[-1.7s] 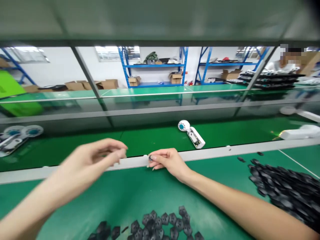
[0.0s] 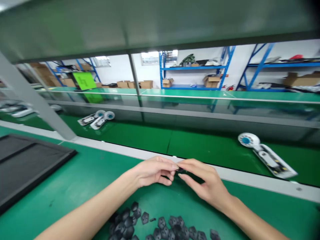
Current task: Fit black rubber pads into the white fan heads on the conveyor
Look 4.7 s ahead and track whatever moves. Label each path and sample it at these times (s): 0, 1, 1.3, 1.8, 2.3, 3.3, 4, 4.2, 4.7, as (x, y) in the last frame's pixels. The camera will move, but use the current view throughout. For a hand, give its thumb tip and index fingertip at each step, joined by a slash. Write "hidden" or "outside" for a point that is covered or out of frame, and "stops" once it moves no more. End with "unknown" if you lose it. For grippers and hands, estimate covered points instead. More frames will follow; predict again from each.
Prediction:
white handheld fan: (103, 120) (123, 115) (145, 124) (181, 159) (169, 160) (189, 167) (173, 162) (165, 156) (207, 140)
white handheld fan: (91, 118) (91, 118) (91, 118) (91, 118) (91, 118) (91, 118) (91, 118) (91, 118) (129, 125)
black rubber pad: (179, 169) (176, 168) (176, 167) (201, 166) (201, 178) (185, 163) hidden hidden hidden
left hand: (180, 169)/(176, 173) (122, 113)/(121, 115) (148, 122)/(143, 120) (165, 136)/(160, 127) (180, 153)/(163, 131) (184, 157)/(178, 145) (176, 146)/(167, 136) (166, 134)/(157, 126) (146, 122)/(142, 116)
right hand: (183, 174)/(175, 167) (171, 175)/(167, 181) (175, 167)/(173, 172) (208, 166)/(199, 173) (211, 178)/(203, 188) (180, 163)/(183, 167) (181, 182)/(179, 185) (177, 208)/(174, 209) (175, 223)/(180, 229)

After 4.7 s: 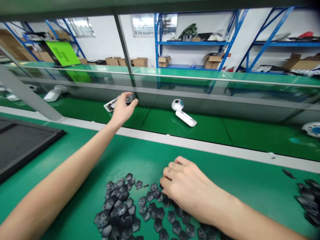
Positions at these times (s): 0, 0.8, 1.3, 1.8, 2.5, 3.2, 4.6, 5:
white handheld fan: (118, 103) (142, 106) (155, 126) (158, 130) (159, 134) (166, 142) (168, 126) (222, 123)
black rubber pad: hidden (169, 154) (172, 162) (176, 173) (178, 165) (182, 140) hidden hidden
left hand: (138, 101)/(133, 95) (149, 106)/(144, 102) (167, 119)/(160, 115) (173, 122)/(162, 118) (172, 122)/(166, 115) (182, 133)/(175, 124) (158, 110)/(159, 113) (135, 100)/(138, 102)
right hand: (165, 188)/(169, 193) (171, 153)/(165, 157) (176, 160)/(174, 164) (185, 175)/(177, 181) (189, 169)/(180, 173) (177, 144)/(183, 138) (174, 185)/(178, 189) (170, 189)/(175, 194)

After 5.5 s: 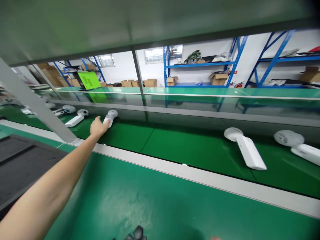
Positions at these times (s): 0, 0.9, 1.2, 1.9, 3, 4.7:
white handheld fan: (110, 118) hidden hidden hidden (235, 230) hidden
white handheld fan: (77, 118) (77, 118) (77, 118) (77, 118) (77, 118) (106, 123)
black rubber pad: hidden hidden (230, 174) (229, 211) hidden hidden
left hand: (110, 114)/(108, 113) (193, 133)/(184, 138) (202, 154)/(193, 151) (206, 174)/(202, 163) (220, 181)/(199, 159) (110, 130)/(105, 125)

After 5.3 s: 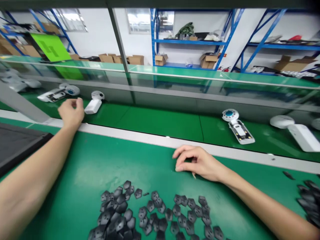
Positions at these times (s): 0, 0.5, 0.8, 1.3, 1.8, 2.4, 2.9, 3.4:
left hand: (80, 100)/(81, 103) (100, 111)/(100, 110) (127, 188)/(131, 181) (146, 175)/(147, 178) (122, 160)/(125, 163) (117, 198)/(121, 189) (121, 193)/(125, 192) (143, 174)/(149, 177)
right hand: (174, 169)/(177, 171) (174, 170)/(174, 176) (168, 183)/(168, 186) (167, 187)/(168, 195) (126, 213)/(123, 202) (134, 197)/(139, 197) (152, 195)/(155, 197) (151, 187)/(146, 190)

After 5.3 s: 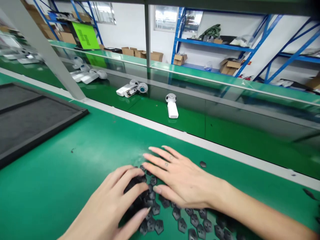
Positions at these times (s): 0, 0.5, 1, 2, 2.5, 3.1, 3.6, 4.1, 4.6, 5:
white handheld fan: (172, 106) (172, 106) (172, 106) (207, 110) (288, 122) stops
white handheld fan: (136, 89) (136, 89) (136, 89) (136, 89) (159, 94) (164, 105) (178, 107) (200, 125) (203, 122) (212, 127)
pile of black rubber pads: (142, 202) (139, 188) (157, 191) hidden hidden (145, 169) stops
right hand: (154, 190)/(143, 166) (151, 217)/(144, 167) (204, 164)/(198, 148) (208, 163)/(213, 165) (210, 154)/(213, 157) (212, 154)/(216, 157) (219, 154)/(221, 159) (222, 141)/(220, 144) (213, 147)/(212, 151) (206, 122)/(205, 126)

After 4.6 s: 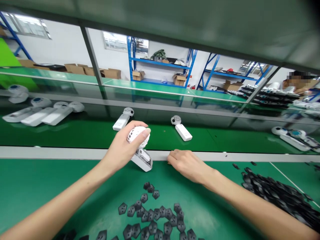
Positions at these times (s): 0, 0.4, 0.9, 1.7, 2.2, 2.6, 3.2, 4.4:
white handheld fan: (140, 147) (149, 149) (147, 147) (160, 134) (180, 134) stops
white handheld fan: (64, 113) (64, 113) (64, 113) (64, 113) (64, 113) (89, 116) (145, 123) (160, 145)
black rubber pad: hidden (150, 145) (148, 146) (159, 123) hidden hidden hidden hidden
black rubber pad: hidden hidden hidden hidden (156, 199) (162, 173) (158, 161) (160, 148)
left hand: (150, 131)/(146, 131) (146, 131)/(146, 134) (153, 144)/(143, 135) (164, 128)/(155, 120) (105, 107)/(104, 105) unknown
right hand: (171, 159)/(170, 165) (147, 143)/(151, 146) (151, 147)/(147, 150) (163, 184)/(161, 186) (160, 199)/(160, 199) (162, 177)/(161, 180) (155, 164)/(154, 162) (163, 149)/(159, 150)

